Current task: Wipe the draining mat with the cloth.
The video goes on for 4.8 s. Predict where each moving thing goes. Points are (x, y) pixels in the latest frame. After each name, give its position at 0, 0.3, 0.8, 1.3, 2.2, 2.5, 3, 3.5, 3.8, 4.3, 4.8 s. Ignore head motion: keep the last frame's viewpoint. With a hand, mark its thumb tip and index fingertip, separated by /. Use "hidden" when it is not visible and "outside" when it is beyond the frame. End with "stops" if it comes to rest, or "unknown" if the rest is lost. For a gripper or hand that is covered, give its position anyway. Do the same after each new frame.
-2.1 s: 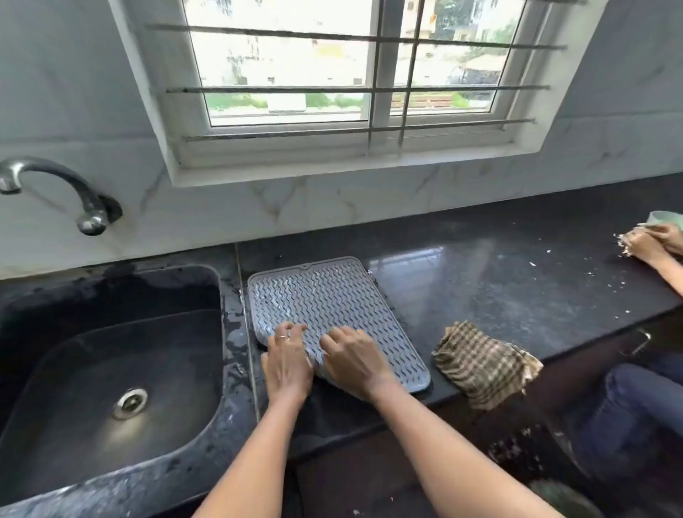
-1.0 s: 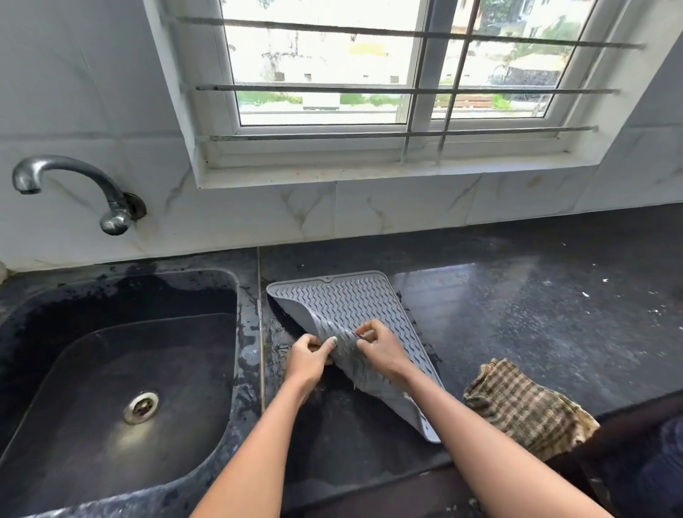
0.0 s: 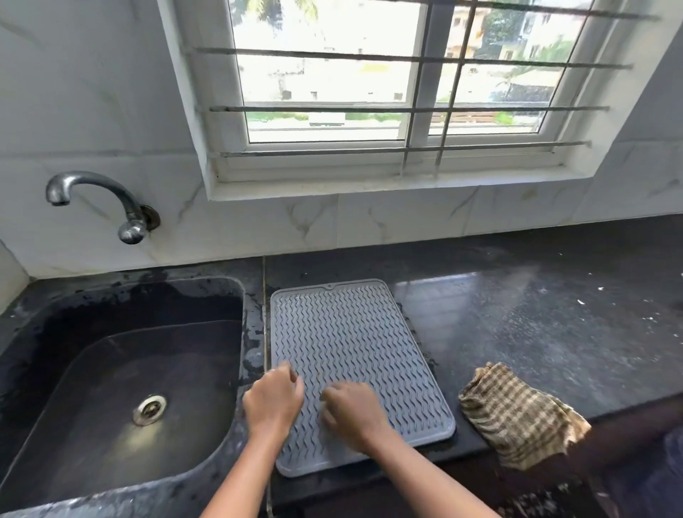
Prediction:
brown checked cloth: (521, 417) (521, 417) (526, 406) (483, 374) (373, 310) (398, 314) (400, 302) (412, 326) (397, 309) (415, 344) (419, 356)
left hand: (299, 371)/(294, 377) (393, 357)/(389, 360) (494, 408)/(474, 384) (483, 313)/(484, 328) (369, 271)/(378, 290) (360, 286)/(367, 276) (352, 298)/(365, 275) (357, 290)/(367, 273) (364, 296)/(374, 278) (359, 297)/(371, 279) (361, 310)/(371, 290)
right hand: (319, 403)/(322, 395) (411, 369)/(405, 371) (511, 422)/(517, 393) (462, 342)/(478, 312) (361, 309)/(367, 279) (394, 286)/(392, 278) (376, 283)/(369, 281) (392, 309)/(385, 307) (381, 293)/(372, 285) (394, 326)/(389, 326) (396, 343)/(383, 333)

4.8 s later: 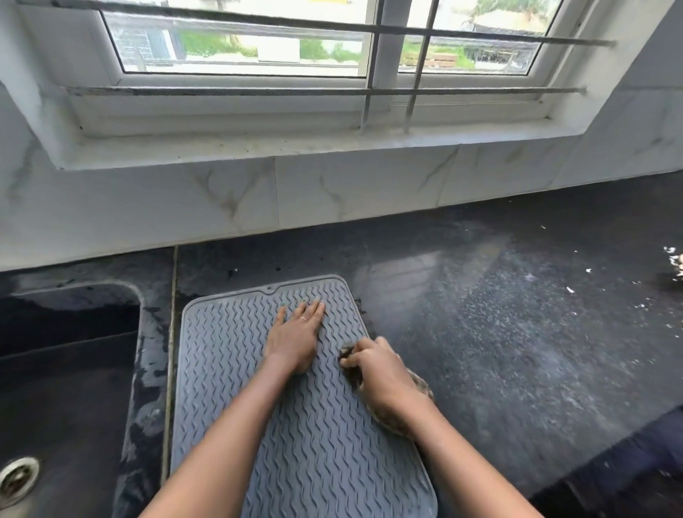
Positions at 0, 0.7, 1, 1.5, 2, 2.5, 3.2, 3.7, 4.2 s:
brown checked cloth: (388, 393) (413, 461) outside outside (381, 409) (336, 320) (355, 363) (356, 356) (356, 352)
left hand: (310, 323)/(323, 294) (347, 358)/(343, 323) (348, 356)/(343, 322) (366, 375)/(348, 326) (329, 327)/(317, 296) (295, 277)/(293, 274) (299, 276)/(298, 274) (284, 296)/(301, 282) (288, 335)/(305, 303)
right hand: (357, 373)/(339, 357) (378, 434)/(355, 415) outside (398, 485)/(374, 480) (372, 369)/(338, 356) (314, 291)/(306, 284) (334, 330)/(314, 325) (323, 343)/(311, 337) (322, 341)/(314, 334)

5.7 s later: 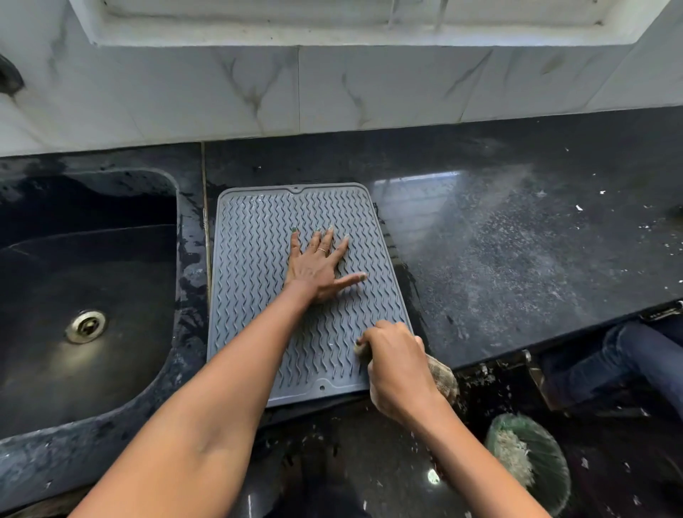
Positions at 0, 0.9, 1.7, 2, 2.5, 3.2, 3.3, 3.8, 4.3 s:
brown checked cloth: (422, 382) (333, 237) (346, 230) (340, 220) (353, 238) (365, 265) (366, 270) (374, 304) (397, 376)
left hand: (361, 269)/(346, 231) (299, 198)/(301, 183) (300, 183)/(300, 181) (295, 192)/(298, 190) (303, 206)/(306, 196) (314, 236)/(312, 212) (314, 237)/(311, 213) (332, 252)/(317, 219) (334, 250)/(317, 215)
right hand: (377, 348)/(361, 344) (330, 209)/(309, 198) (322, 214)/(311, 215) (326, 190)/(312, 192) (327, 222)/(315, 218) (335, 252)/(319, 242) (337, 261)/(322, 252) (348, 298)/(330, 287) (367, 378)/(341, 373)

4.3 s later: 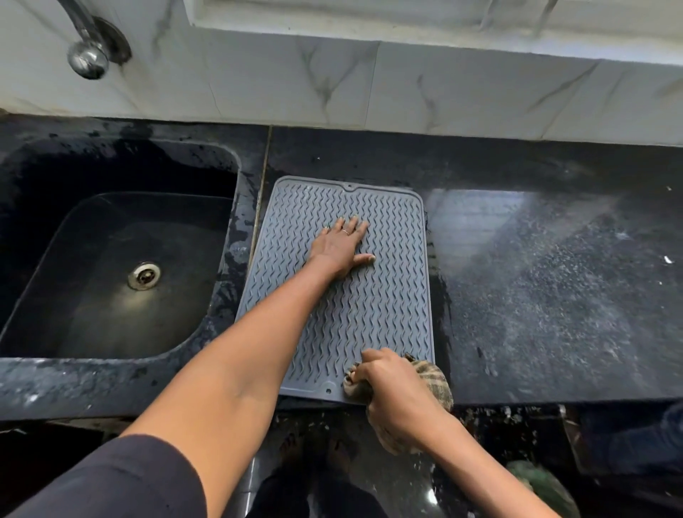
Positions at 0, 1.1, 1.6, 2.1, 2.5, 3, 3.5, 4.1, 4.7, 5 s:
brown checked cloth: (410, 397) (375, 225) (380, 245) (377, 246) (376, 253) (374, 280) (370, 328) (362, 403) (355, 236) (351, 225)
left hand: (374, 255)/(363, 216) (345, 177)/(345, 177) (345, 173)/(344, 180) (348, 175)/(344, 176) (341, 171)/(341, 171) (348, 207)/(345, 191) (352, 245)/(350, 216) (349, 273)/(343, 231) (312, 193)/(319, 186) (305, 176)/(312, 174)
right hand: (378, 391)/(354, 378) (360, 196)/(350, 189) (354, 232)/(344, 224) (349, 240)/(340, 228) (349, 237)/(337, 229) (349, 259)/(337, 252) (350, 302)/(331, 282) (341, 381)/(318, 374) (347, 202)/(336, 195) (331, 194)/(322, 188)

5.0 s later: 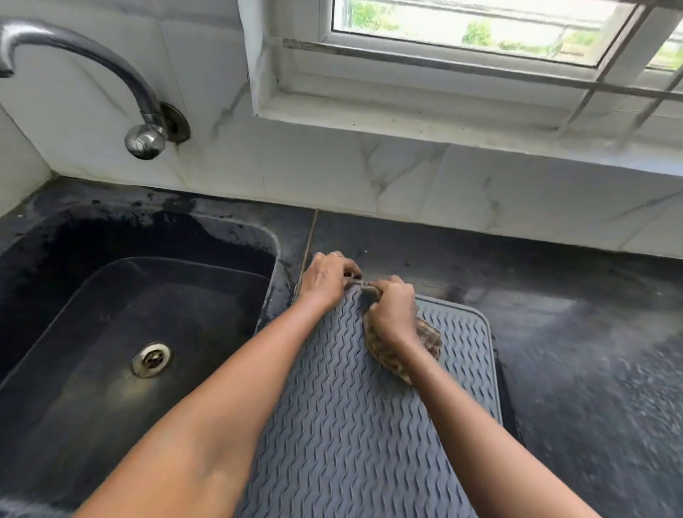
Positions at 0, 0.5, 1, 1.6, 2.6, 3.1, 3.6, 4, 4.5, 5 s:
brown checked cloth: (401, 342) (402, 370) (401, 400) (402, 426) (392, 457) outside outside outside (348, 353) (346, 385)
left hand: (351, 274)/(359, 271) (350, 272)/(358, 274) (366, 293)/(366, 290) (346, 308)/(365, 285) (338, 363)/(351, 329) (353, 394)/(345, 338) (355, 396)/(345, 340) (342, 349)/(342, 332) (328, 277)/(327, 276) (335, 277)/(328, 275)
right hand: (380, 301)/(369, 290) (384, 334)/(357, 326) (364, 384)/(344, 373) (362, 407)/(344, 383) (353, 421)/(339, 406) (337, 478)/(322, 455) outside (357, 493)/(327, 497) (328, 306)/(332, 291) (326, 340)/(303, 334)

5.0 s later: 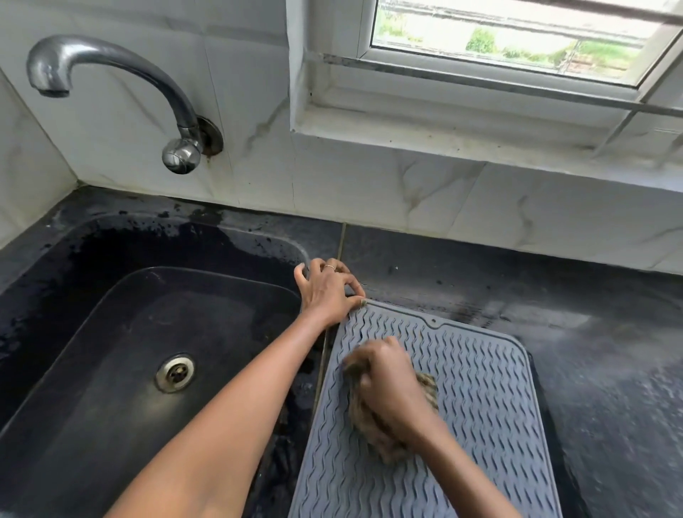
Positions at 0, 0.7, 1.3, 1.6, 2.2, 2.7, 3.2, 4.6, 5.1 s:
brown checked cloth: (388, 411) (386, 376) (404, 401) (403, 434) (408, 456) (392, 464) (388, 489) outside outside
left hand: (369, 295)/(362, 293) (369, 292)/(361, 292) (368, 293)/(361, 292) (368, 295)/(360, 294) (368, 327)/(384, 304) (367, 323)/(384, 301) (403, 383)/(389, 335) (382, 477)/(364, 385) (380, 481)/(362, 387)
right hand: (366, 363)/(342, 356) (365, 330)/(346, 321) (367, 368)/(343, 350) (357, 424)/(326, 404) (364, 448)/(336, 421) (333, 453)/(317, 410) (327, 463)/(311, 419) outside outside

